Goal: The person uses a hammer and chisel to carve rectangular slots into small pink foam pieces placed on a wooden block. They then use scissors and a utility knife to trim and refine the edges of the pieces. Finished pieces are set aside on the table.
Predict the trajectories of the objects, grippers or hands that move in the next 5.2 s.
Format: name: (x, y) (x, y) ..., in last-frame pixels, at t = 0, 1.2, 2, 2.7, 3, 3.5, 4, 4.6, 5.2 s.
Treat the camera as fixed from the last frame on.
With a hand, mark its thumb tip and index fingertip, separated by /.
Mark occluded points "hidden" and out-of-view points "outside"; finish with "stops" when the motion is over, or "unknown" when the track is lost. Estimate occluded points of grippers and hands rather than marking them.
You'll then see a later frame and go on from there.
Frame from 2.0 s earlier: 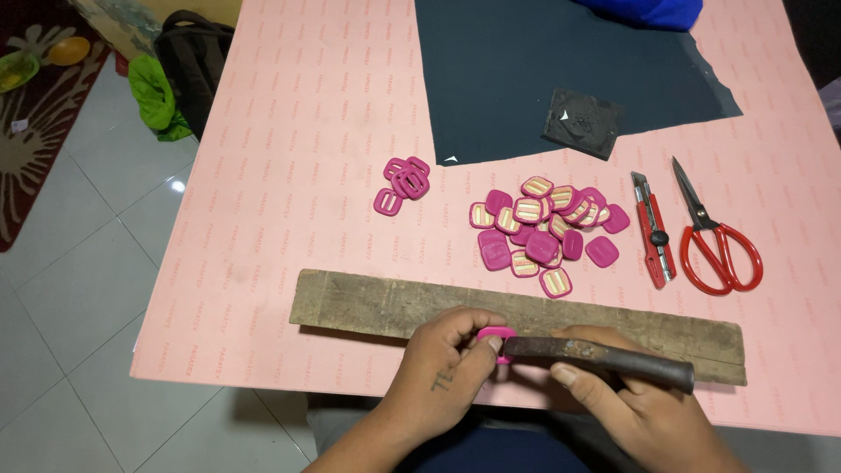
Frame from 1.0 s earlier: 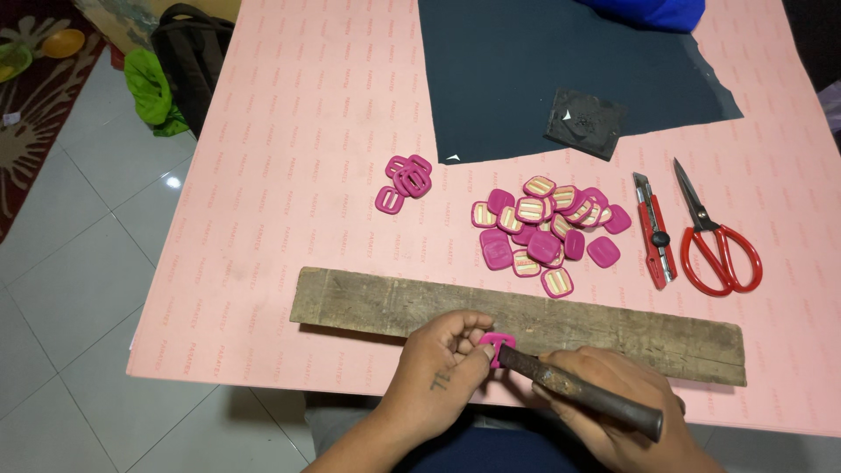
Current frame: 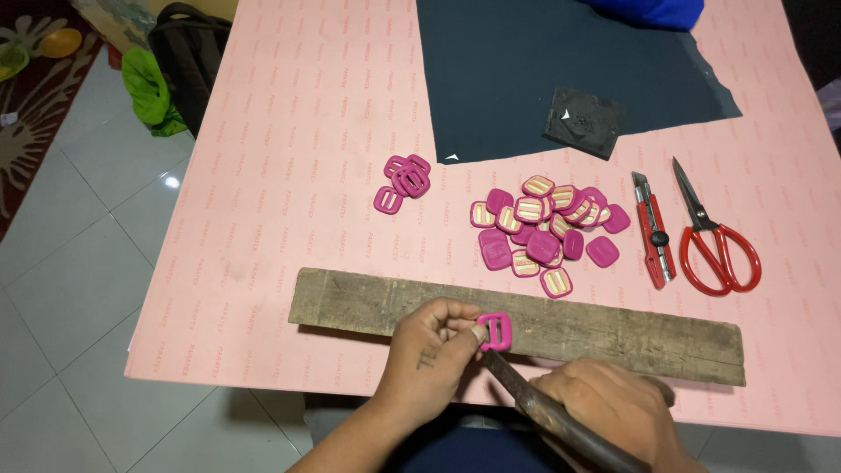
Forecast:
hammer with wooden handle: (568, 415) (591, 327) (569, 320) (591, 332) (592, 330) (592, 332) (591, 331) (592, 332) (629, 353)
pink slotted foam piece: (494, 331) (485, 308) (483, 307) (486, 307) (492, 307) (467, 289) (480, 308) (450, 191) (450, 191)
left hand: (480, 330)/(483, 317) (472, 332)/(473, 321) (473, 334)/(474, 321) (488, 331)/(479, 301) (495, 337)/(492, 306) (462, 293)/(459, 269) (466, 321)/(468, 309) (456, 278)/(465, 273) (468, 337)/(475, 323)
right hand: (528, 398)/(538, 386) (534, 340)/(533, 318) (528, 332)/(528, 298) (543, 336)/(535, 298) (541, 336)/(535, 299) (543, 335)/(542, 300) (543, 336)/(542, 300) (548, 341)/(548, 298) (683, 396)/(687, 345)

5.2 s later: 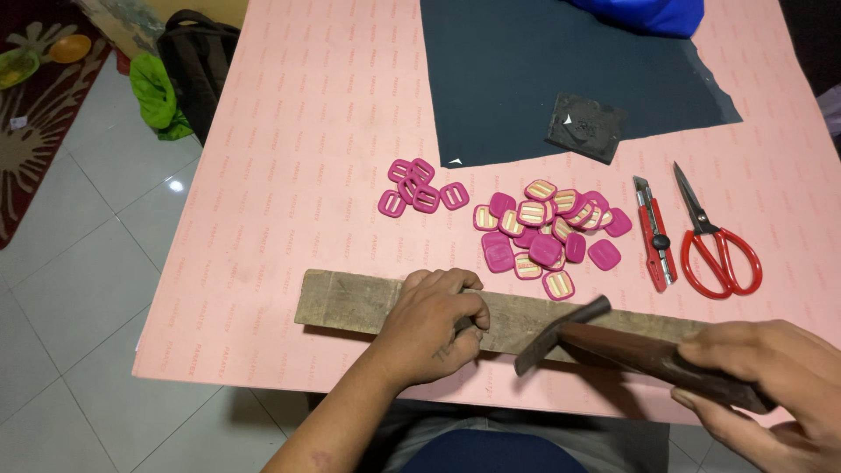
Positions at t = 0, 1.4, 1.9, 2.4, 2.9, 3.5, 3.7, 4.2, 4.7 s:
hammer with wooden handle: (631, 355) (515, 350) (496, 357) (483, 330) (518, 366) (540, 354) (548, 372) (519, 389) (512, 379)
left hand: (472, 338)/(478, 325) (504, 357)/(493, 291) (498, 358)/(494, 290) (494, 351)/(487, 306) (496, 342)/(483, 284) (490, 365)/(481, 298) (490, 365)/(479, 290) (484, 363)/(483, 319) (492, 363)/(479, 319)
right hand: (685, 398)/(689, 347) (528, 377)/(542, 330) (519, 380)/(529, 334) (516, 368)/(525, 321) (522, 352)/(521, 325) (514, 337)/(522, 316) (525, 347)/(524, 332) (495, 395)/(505, 377) (548, 393)/(555, 358)

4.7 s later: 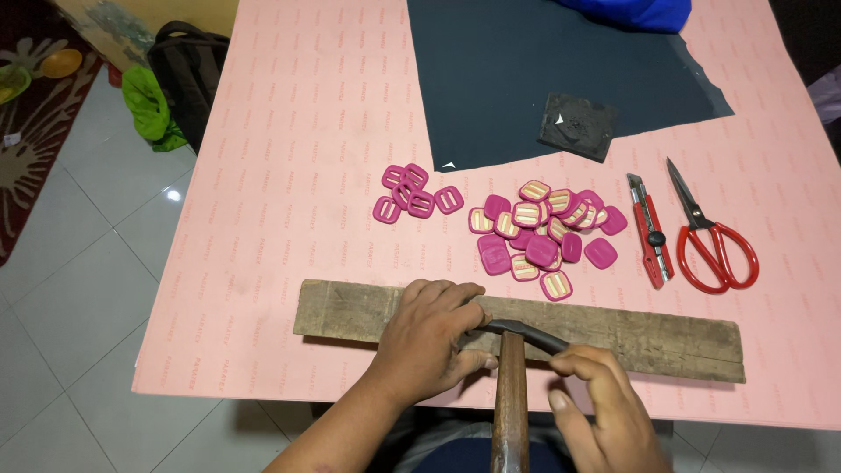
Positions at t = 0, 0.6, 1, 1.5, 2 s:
hammer with wooden handle: (513, 381) (627, 278) (539, 291) (545, 247) (570, 300)
left hand: (492, 367)/(477, 323) (426, 285)/(429, 236) (426, 293)/(441, 252) (432, 292)/(445, 258) (472, 338)/(464, 319)
right hand: (549, 394)/(555, 359) (637, 325)/(615, 251) (561, 330)/(539, 263) (554, 277)/(546, 228) (588, 341)/(579, 289)

